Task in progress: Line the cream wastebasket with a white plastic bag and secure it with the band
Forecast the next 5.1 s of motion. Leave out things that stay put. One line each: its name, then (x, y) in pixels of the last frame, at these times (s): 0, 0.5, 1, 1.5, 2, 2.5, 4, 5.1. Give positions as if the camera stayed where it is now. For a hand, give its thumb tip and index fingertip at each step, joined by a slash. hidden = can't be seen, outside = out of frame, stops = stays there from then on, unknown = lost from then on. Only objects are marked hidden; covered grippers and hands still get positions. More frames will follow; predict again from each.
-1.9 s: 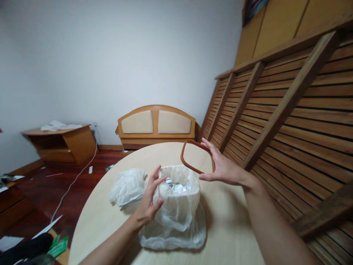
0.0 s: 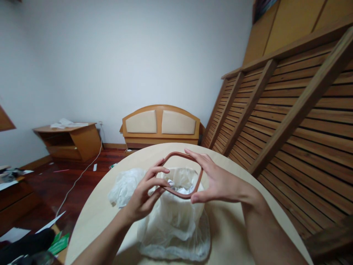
brown square band: (181, 175) (183, 185) (182, 176) (182, 179) (181, 183) (181, 184) (148, 141) (147, 141)
cream wastebasket: (180, 205) (180, 205) (180, 205) (180, 205) (180, 205) (182, 204) (151, 151) (148, 151)
translucent white plastic bag: (175, 227) (175, 227) (175, 227) (175, 227) (175, 227) (176, 225) (154, 160) (150, 160)
left hand: (163, 188)/(170, 187) (155, 187)/(163, 189) (159, 174)/(165, 162) (160, 175)/(167, 166) (160, 176)/(167, 168) (165, 185)/(172, 170) (157, 145)/(154, 143) unknown
right hand: (189, 203)/(182, 152) (205, 198)/(181, 164) (189, 192)/(184, 162) (191, 200)/(183, 166) (192, 209)/(181, 172) (192, 210)/(180, 169) (204, 179)/(201, 160) (195, 182)/(194, 173)

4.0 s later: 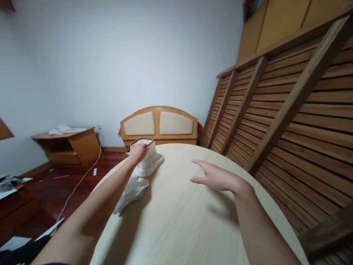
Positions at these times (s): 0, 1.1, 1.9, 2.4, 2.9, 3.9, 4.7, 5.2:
crumpled white plastic bag: (131, 193) hidden (112, 186) stops
right hand: (191, 180)/(190, 161) (186, 183)/(186, 173) (187, 176)/(187, 173) (184, 177)/(185, 171) unknown

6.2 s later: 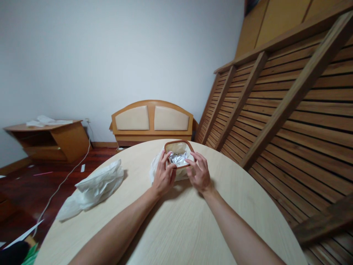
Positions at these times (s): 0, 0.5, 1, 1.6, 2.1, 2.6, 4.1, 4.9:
brown square band: (179, 155) (181, 157) (180, 160) (187, 165) (188, 165) (188, 166) (179, 157) (180, 155)
translucent white plastic bag: (168, 166) (165, 165) (161, 162) stops
left hand: (173, 169)/(176, 167) (178, 174)/(165, 153) (180, 178)/(168, 156) (180, 182)/(179, 164) (181, 183)/(180, 164) (181, 183)/(180, 164) (179, 174)/(165, 155) (177, 173)/(164, 154)
right hand: (188, 167)/(186, 160) (187, 170)/(185, 168) (182, 174)/(184, 166) (179, 173)/(191, 152) (180, 171)/(191, 152) (181, 171)/(190, 153) (180, 173)/(181, 167) (182, 172)/(180, 169)

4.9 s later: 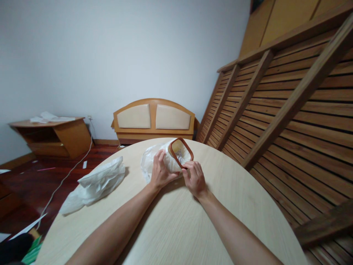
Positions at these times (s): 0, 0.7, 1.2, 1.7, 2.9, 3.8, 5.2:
brown square band: (181, 153) (191, 150) (202, 155) (207, 162) (215, 159) stops
cream wastebasket: (173, 158) (171, 156) (170, 157) (183, 168) stops
translucent white plastic bag: (162, 159) (166, 160) (168, 162) (169, 162) (169, 162) (170, 161) (187, 164)
left hand: (178, 171)/(166, 152) (175, 167)/(160, 149) (172, 162)/(153, 148) (175, 165)/(161, 148) (168, 162)/(170, 152) (168, 160)/(172, 151) (181, 160)/(180, 161)
right hand: (183, 170)/(182, 167) (190, 164)/(189, 163) (196, 160)/(195, 161) (198, 166)/(198, 167) (196, 168)/(206, 163) (178, 179)/(178, 179) (203, 143)/(200, 143)

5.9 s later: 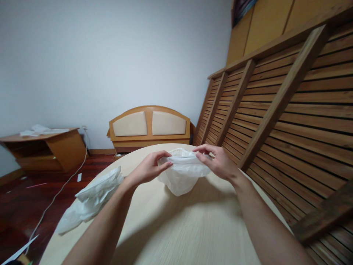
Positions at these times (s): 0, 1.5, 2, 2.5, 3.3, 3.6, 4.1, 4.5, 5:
translucent white plastic bag: (183, 169) (181, 172) (181, 172) (178, 171) (181, 166) (184, 161) (191, 168) (189, 175) (187, 174)
left hand: (175, 163)/(173, 162) (160, 160)/(163, 161) (162, 161)/(158, 168) (153, 163)/(157, 159) (149, 159)/(158, 154) (154, 156)/(163, 151) (175, 160)/(174, 161) (183, 193)/(181, 193) (175, 185)/(171, 181)
right hand: (196, 155)/(192, 153) (198, 164)/(202, 181) unknown

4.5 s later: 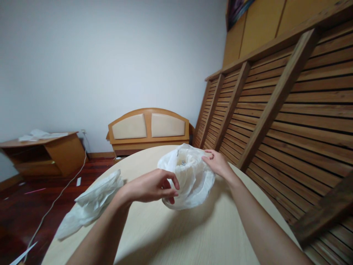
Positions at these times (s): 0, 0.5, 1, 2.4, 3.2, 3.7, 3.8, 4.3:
translucent white plastic bag: (186, 177) (185, 175) (186, 167) (186, 166) (184, 164) (181, 165) (180, 165) (178, 167)
left hand: (180, 194)/(178, 194) (173, 186)/(169, 182) (159, 171)/(158, 165) (161, 176)/(163, 167) (159, 160)/(162, 155) (151, 155)/(156, 150) (151, 154)/(155, 150) (154, 151)/(155, 149)
right hand: (202, 157)/(203, 152) (206, 152)/(206, 154) (219, 144)/(219, 145) (229, 142)/(234, 143) (227, 148)/(234, 148) (205, 147)/(204, 145) (196, 154)/(195, 150) (195, 157)/(192, 158)

